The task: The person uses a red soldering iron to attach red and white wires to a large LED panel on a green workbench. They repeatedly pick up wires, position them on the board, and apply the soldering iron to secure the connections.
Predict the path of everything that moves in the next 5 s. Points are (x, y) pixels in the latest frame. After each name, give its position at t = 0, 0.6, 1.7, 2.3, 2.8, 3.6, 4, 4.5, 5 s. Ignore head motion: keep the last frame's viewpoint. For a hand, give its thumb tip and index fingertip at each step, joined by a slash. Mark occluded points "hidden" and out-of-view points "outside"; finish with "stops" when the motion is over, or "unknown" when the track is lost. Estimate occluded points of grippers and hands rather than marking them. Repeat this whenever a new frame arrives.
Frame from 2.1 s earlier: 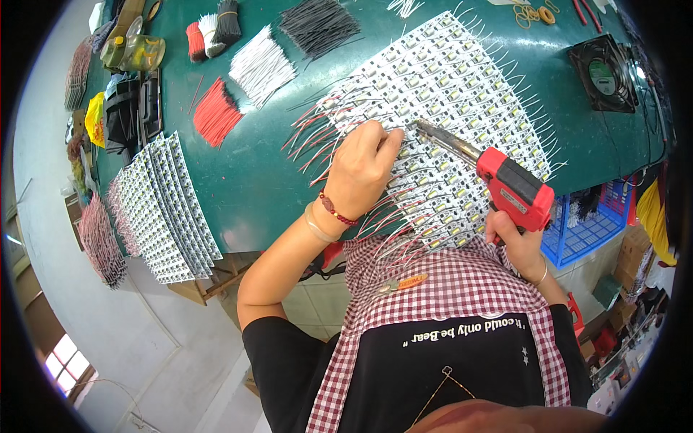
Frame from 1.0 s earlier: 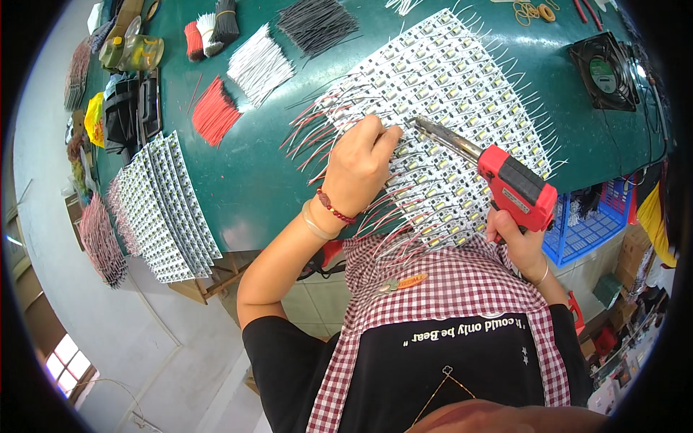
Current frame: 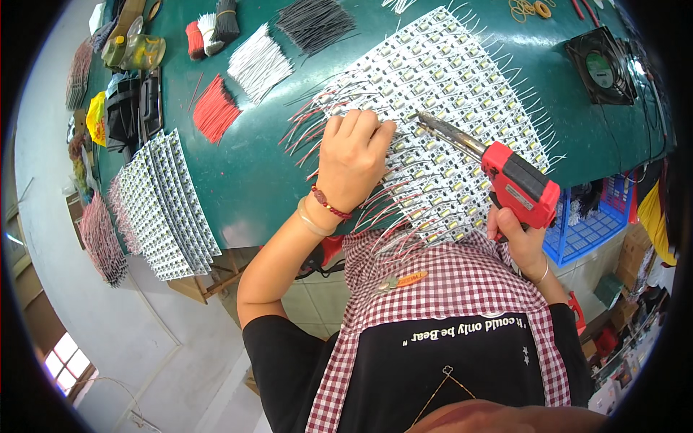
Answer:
red soldering gun: (514, 182) (513, 194) (526, 208) (512, 213) (518, 215) (515, 213) (526, 219) (514, 222) (511, 223)
small bunch of white wires: (398, 122) (410, 136) (421, 145) (421, 147) (419, 146) (418, 145) (402, 147) (422, 156) (421, 155)
left hand: (374, 137)/(392, 125) (390, 153)/(403, 139) (394, 160)/(413, 148) (397, 162)/(415, 151) (396, 160)/(413, 150) (397, 162)/(411, 149) (379, 163)/(395, 148) (403, 172)/(413, 158) (402, 172)/(412, 158)
right hand: (501, 210)/(492, 185) (498, 222)/(491, 204) (509, 233)/(500, 203) (497, 236)/(489, 242) (499, 239)/(490, 218) (496, 237)/(487, 233) (506, 244)/(498, 213) (497, 244)/(490, 224) (488, 246)/(485, 243)

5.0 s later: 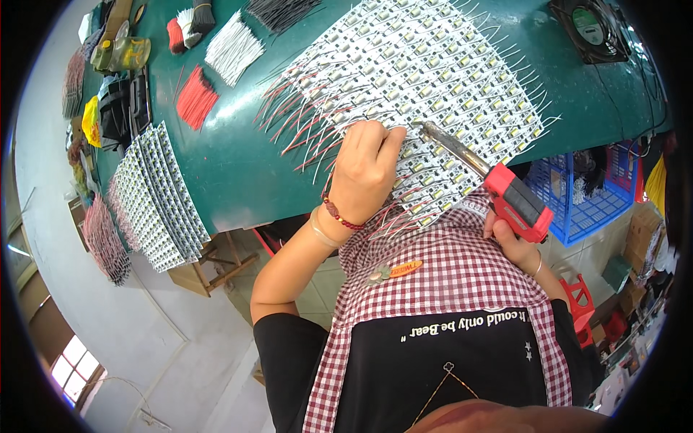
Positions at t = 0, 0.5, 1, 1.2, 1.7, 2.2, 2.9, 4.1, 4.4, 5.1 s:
red soldering gun: (512, 200) (514, 201) (517, 198) (520, 198) (520, 206) (514, 207) (510, 206) (524, 153) (507, 149) (507, 170)
small bunch of white wires: (408, 128) (408, 129) (406, 127) (406, 127) (415, 138) (415, 138) (414, 138) (444, 190) (460, 197) (455, 196)
left hand: (389, 147)/(398, 131) (388, 146)/(397, 130) (392, 148)/(397, 131) (387, 144)/(398, 128) (387, 157)/(407, 141) (389, 156)/(407, 141) (391, 155)/(409, 141) (419, 192)/(434, 180) (449, 196)/(454, 189) (446, 199)/(442, 195)
right hand: (488, 226)/(485, 223) (495, 224)/(486, 229) (494, 223)/(486, 215) (499, 224)/(491, 194) (501, 232)/(489, 217) (493, 231)/(489, 233) (490, 229)/(486, 228) (487, 192)/(483, 149) (466, 192)/(470, 149) (466, 190)/(464, 191)

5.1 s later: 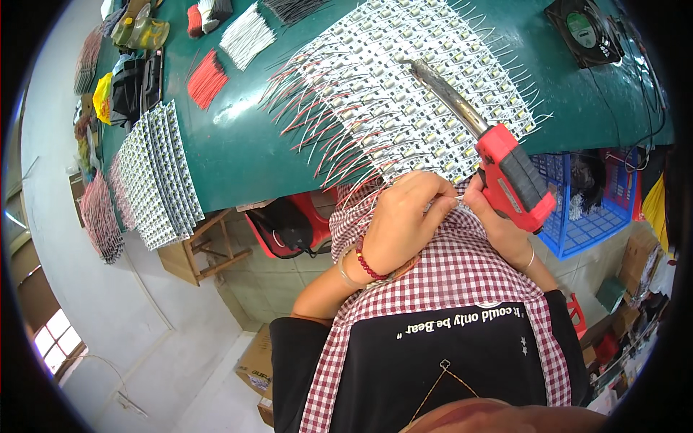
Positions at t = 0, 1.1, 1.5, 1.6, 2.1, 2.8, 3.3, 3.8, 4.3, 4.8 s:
red soldering gun: (510, 175) (528, 211) (517, 209) (516, 210) (514, 214) (515, 216) (523, 217) (531, 221) (523, 225) (529, 225)
small bunch of white wires: (458, 198) (426, 159) (417, 142) (415, 140) (418, 141) (420, 142) (420, 142) (402, 158) (429, 153) (428, 152)
left hand: (449, 201)/(445, 196) (406, 173)/(417, 161) (397, 154)/(408, 144) (398, 151)/(407, 143) (398, 158)/(410, 143) (398, 160)/(412, 144) (401, 157)/(413, 143) (379, 176)/(393, 158) (403, 168)/(421, 154) (403, 165)/(421, 154)
right hand: (469, 193)/(466, 193) (504, 232)/(501, 228) (492, 232)/(490, 223) (490, 234)/(489, 224) (488, 236)/(489, 223) (488, 239)/(490, 225) (494, 239)/(492, 231) (501, 240)/(499, 240) (495, 243)/(495, 241) (499, 245)/(498, 243)

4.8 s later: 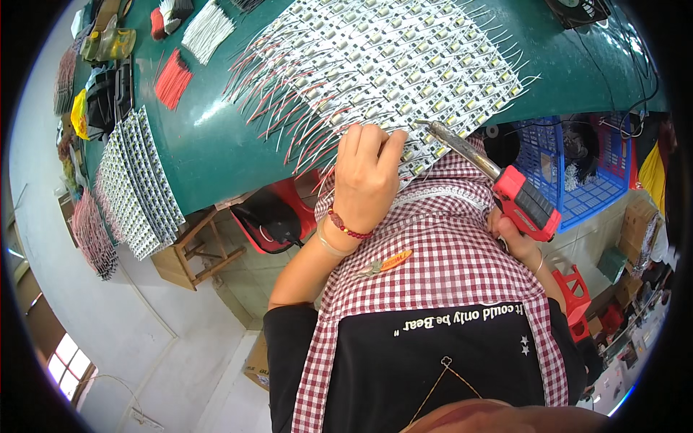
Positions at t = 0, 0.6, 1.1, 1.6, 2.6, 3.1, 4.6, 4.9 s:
red soldering gun: (522, 201) (526, 210) (519, 217) (524, 217) (519, 225) (526, 228) (564, 138) (555, 69)
small bunch of white wires: (408, 131) (419, 146) (421, 146) (419, 145) (426, 155) (428, 154) hidden hidden
left hand: (382, 148)/(400, 133) (397, 167)/(409, 147) (393, 162)/(414, 147) (390, 161)/(411, 147) (404, 169)/(423, 156) (404, 169)/(424, 156) (423, 169)/(420, 160) (304, 113)/(293, 100)
right hand: (491, 224)/(490, 222) (495, 233)/(495, 231) (491, 237)/(494, 229) (493, 238)/(496, 236) (492, 246)/(495, 238) (498, 244)/(498, 239) (546, 163)/(527, 126) (551, 94)/(517, 68)

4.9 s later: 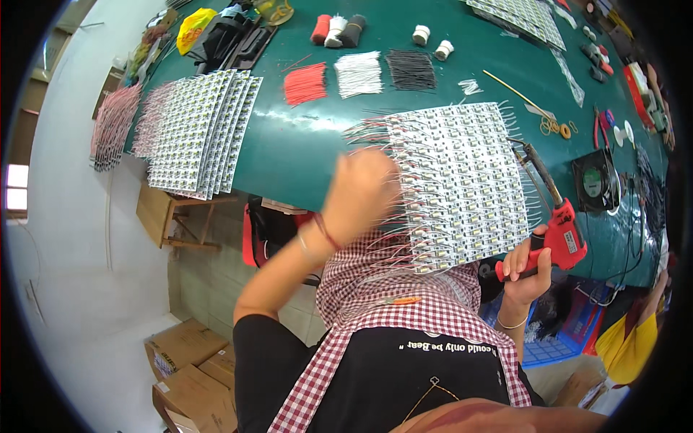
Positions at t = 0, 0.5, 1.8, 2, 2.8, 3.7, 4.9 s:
red soldering gun: (561, 235) (570, 222) (570, 184) (589, 181) (515, 244) (593, 229) (524, 200)
small bunch of red wires: hidden (303, 87) (389, 124) (434, 156) (458, 271) (527, 263) (478, 216)
left hand: (389, 183)/(391, 170) (314, 100)/(313, 96) (383, 126)/(395, 125) (429, 161)/(437, 166) (467, 290)/(470, 267) (532, 284)/(545, 258) (467, 222)/(471, 220)
right hand: (551, 249)/(538, 227) (561, 233)/(546, 213) (556, 201)/(541, 182) (575, 198)/(557, 175) (537, 314)/(533, 307) unknown

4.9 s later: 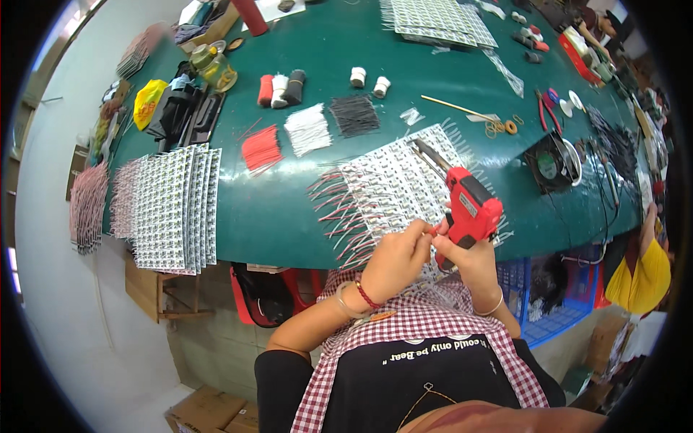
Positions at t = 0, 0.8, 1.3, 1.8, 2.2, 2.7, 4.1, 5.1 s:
red soldering gun: (469, 206) (468, 210) (462, 211) (454, 216) (466, 207) (485, 181) (446, 187) (448, 189)
small bunch of red wires: (432, 231) (433, 235) (433, 237) (431, 239) (430, 240) (364, 174) (372, 169) (371, 166)
left hand: (425, 238)/(428, 235) (425, 240)/(423, 236) (425, 240)/(423, 237) (421, 244)/(425, 239) (422, 241)/(424, 235) (357, 177)/(361, 173) (357, 172)/(369, 164) (356, 169)/(369, 162)
right hand: (437, 236)/(442, 229) (437, 235)/(443, 226) (435, 241)/(442, 231) (429, 245)/(437, 236) (441, 236)/(444, 224) (476, 200)/(465, 188) (433, 204)/(435, 213) (432, 209)/(435, 208)

